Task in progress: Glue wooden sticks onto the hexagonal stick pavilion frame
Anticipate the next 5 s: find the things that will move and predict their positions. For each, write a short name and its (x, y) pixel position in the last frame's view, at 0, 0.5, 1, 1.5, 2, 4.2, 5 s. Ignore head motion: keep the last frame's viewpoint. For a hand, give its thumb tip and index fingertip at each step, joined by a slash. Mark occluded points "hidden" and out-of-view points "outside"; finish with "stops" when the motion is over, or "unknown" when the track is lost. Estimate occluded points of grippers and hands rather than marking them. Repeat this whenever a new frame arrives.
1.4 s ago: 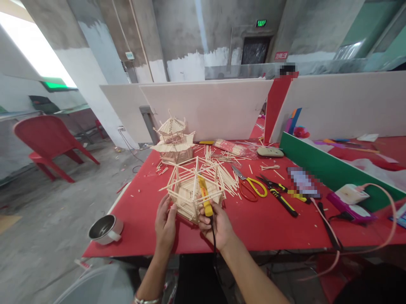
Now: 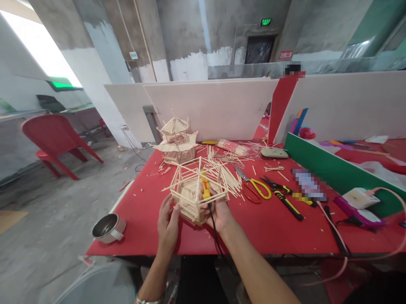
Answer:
yellow hot glue gun: (206, 187) (204, 186) (203, 187) (202, 185) (201, 183) (197, 187) (198, 183)
right hand: (208, 186)/(203, 192) (206, 182)/(203, 191) (206, 183)/(203, 191) (205, 180)/(201, 189) (200, 180)/(199, 190) (199, 189)/(203, 197) (199, 186)/(201, 196)

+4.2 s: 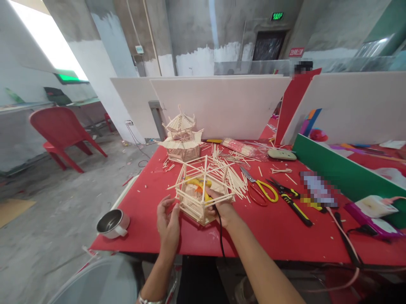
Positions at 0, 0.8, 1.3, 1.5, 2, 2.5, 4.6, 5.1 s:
right hand: (205, 188)/(208, 197) (205, 185)/(206, 195) (206, 186)/(204, 196) (206, 187)/(206, 196) (212, 180)/(210, 190) (207, 186)/(205, 197) (214, 181)/(209, 189) unknown

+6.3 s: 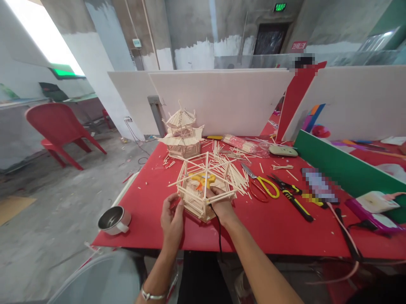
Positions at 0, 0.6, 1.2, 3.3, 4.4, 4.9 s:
yellow hot glue gun: (204, 181) (203, 184) (202, 186) (213, 199) (221, 208) (233, 229)
left hand: (181, 201)/(179, 196) (183, 200)/(178, 196) (176, 201)/(175, 198) (173, 202)/(172, 198) (175, 202)/(175, 198) (178, 203)/(177, 198)
right hand: (203, 188)/(205, 196) (204, 191)/(203, 196) (203, 197)/(205, 200) (222, 203)/(217, 213) (227, 210)/(222, 219) (244, 237)/(236, 245)

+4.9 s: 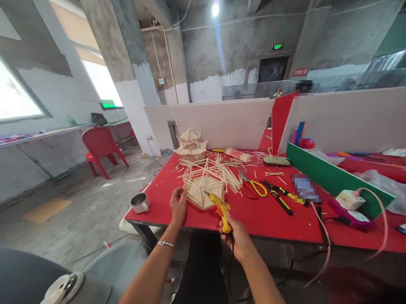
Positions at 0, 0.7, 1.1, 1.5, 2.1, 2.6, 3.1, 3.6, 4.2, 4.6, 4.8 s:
yellow hot glue gun: (220, 208) (220, 201) (218, 205) (217, 208) (223, 204) (227, 165) (220, 162) (219, 162) (220, 162) (225, 165) (222, 164)
left hand: (185, 192)/(184, 190) (185, 195)/(182, 186) (192, 200)/(184, 185) (195, 203)/(182, 184) (194, 203)/(182, 185) (187, 202)/(181, 187) stops
right hand: (226, 211)/(222, 220) (220, 213)/(220, 209) (216, 220)/(217, 215) (218, 219)/(218, 209) (225, 219)/(224, 210) (231, 168)/(231, 175) (223, 164)/(224, 172) (222, 164)/(224, 172) (222, 165)/(224, 172) (228, 166)/(229, 175) (224, 165)/(225, 174)

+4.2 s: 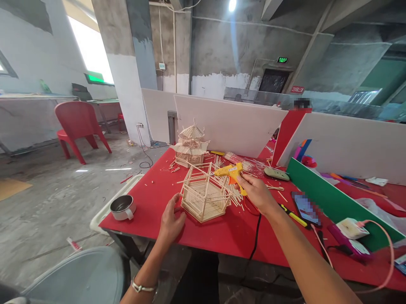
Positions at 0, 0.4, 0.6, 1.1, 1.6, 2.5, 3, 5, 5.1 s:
yellow hot glue gun: (232, 171) (236, 175) (233, 174) (250, 234) (239, 227) (228, 225) (221, 217) (235, 224) (245, 227)
right hand: (236, 176)/(234, 183) (240, 178)/(238, 187) (237, 176)/(234, 186) (254, 249)/(247, 237) (239, 237)/(232, 236) (232, 230)/(222, 233) (222, 222)/(218, 219) (237, 227)/(230, 230) (245, 231)/(236, 234)

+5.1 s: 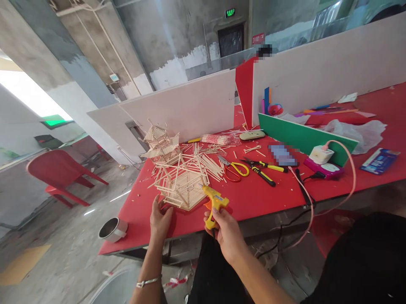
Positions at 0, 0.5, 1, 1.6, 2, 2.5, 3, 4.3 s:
yellow hot glue gun: (215, 203) (220, 194) (224, 187) (223, 166) (218, 163) (215, 160) (215, 159) (212, 184)
left hand: (171, 206)/(160, 194) (170, 212)/(163, 201) (187, 194)/(187, 186) (191, 188)/(192, 183) (207, 202)/(205, 193) (207, 192)/(203, 183) (205, 190)/(206, 187) (198, 203)/(201, 197)
right hand: (213, 207)/(212, 211) (216, 207)/(216, 204) (224, 198)/(220, 195) (231, 173)/(226, 179) (226, 166)/(224, 176) (223, 163)/(224, 171) (223, 163)/(224, 172) (218, 195)/(213, 192)

